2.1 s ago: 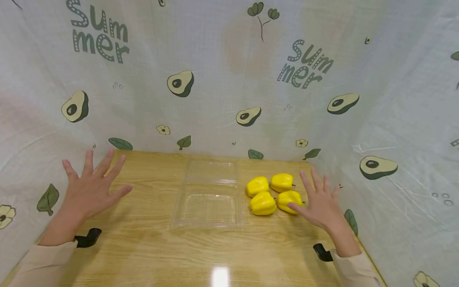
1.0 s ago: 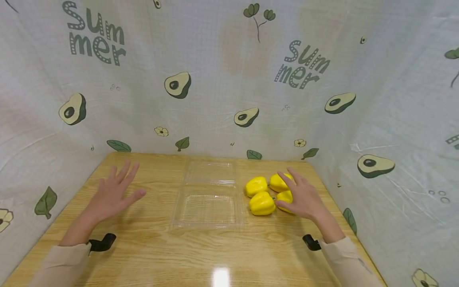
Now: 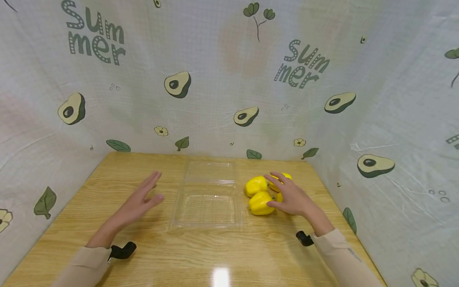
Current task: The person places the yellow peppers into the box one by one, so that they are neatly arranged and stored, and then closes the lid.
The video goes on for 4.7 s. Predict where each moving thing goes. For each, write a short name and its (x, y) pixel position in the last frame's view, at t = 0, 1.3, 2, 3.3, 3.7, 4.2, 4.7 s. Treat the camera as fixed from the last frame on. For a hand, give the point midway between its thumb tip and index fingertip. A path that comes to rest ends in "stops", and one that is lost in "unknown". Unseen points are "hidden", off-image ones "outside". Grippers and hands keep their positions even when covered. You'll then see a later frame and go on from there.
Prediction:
left hand: (159, 186) (177, 202) (178, 208) (177, 211) stops
right hand: (268, 191) (263, 200) (261, 205) (262, 205) (262, 205) (262, 205) (261, 199)

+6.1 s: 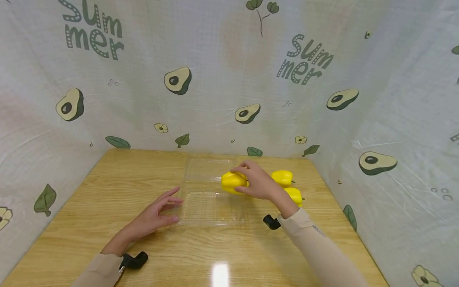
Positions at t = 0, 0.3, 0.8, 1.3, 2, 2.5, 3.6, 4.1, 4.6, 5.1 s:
yellow bell pepper: (235, 183) (227, 182) (215, 185) (206, 188) (197, 191) stops
right hand: (233, 183) (225, 182) (213, 185) (204, 188) (194, 191) (193, 192) (192, 194) (197, 190) (211, 185) (228, 179)

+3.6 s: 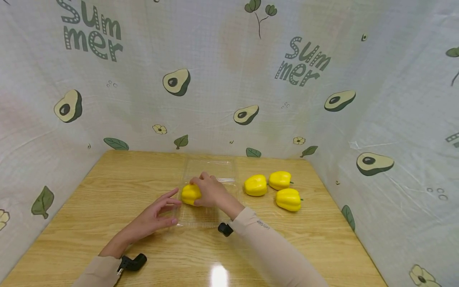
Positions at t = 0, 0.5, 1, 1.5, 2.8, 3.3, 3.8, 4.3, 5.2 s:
yellow bell pepper: (255, 186) (255, 186) (255, 186) (255, 186) (255, 186) (255, 186) (253, 186) (253, 186) (242, 183)
right hand: (191, 195) (196, 191) (210, 186) (227, 180) (259, 182) (257, 184) (256, 185) (257, 185) (249, 182)

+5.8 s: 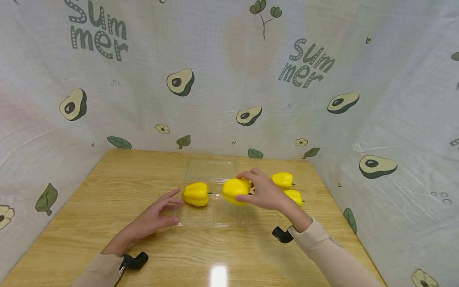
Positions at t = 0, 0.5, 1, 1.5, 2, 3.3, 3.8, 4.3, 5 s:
yellow bell pepper: (237, 191) (226, 196) (214, 201) (206, 207) (202, 208) (195, 211) stops
right hand: (237, 191) (226, 195) (214, 200) (205, 206) (200, 208) (193, 210) stops

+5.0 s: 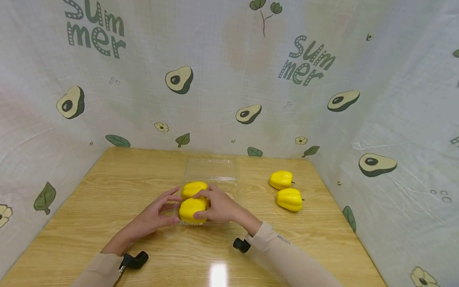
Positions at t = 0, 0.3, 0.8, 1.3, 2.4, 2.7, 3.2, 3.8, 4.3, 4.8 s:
right hand: (192, 210) (192, 211) (192, 213) (194, 212) (194, 210) (195, 209) (199, 207) (227, 200) (264, 193) (287, 195)

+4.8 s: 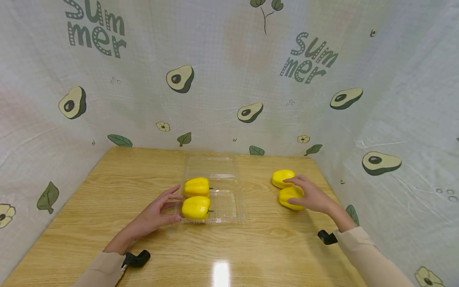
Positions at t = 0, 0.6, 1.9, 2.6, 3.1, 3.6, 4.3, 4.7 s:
yellow bell pepper: (290, 199) (291, 199) (291, 200) (283, 197) (273, 192) (254, 186) (236, 187) (228, 187)
right hand: (289, 194) (294, 197) (294, 199) (287, 197) (277, 193) (258, 189) (240, 189) (232, 189)

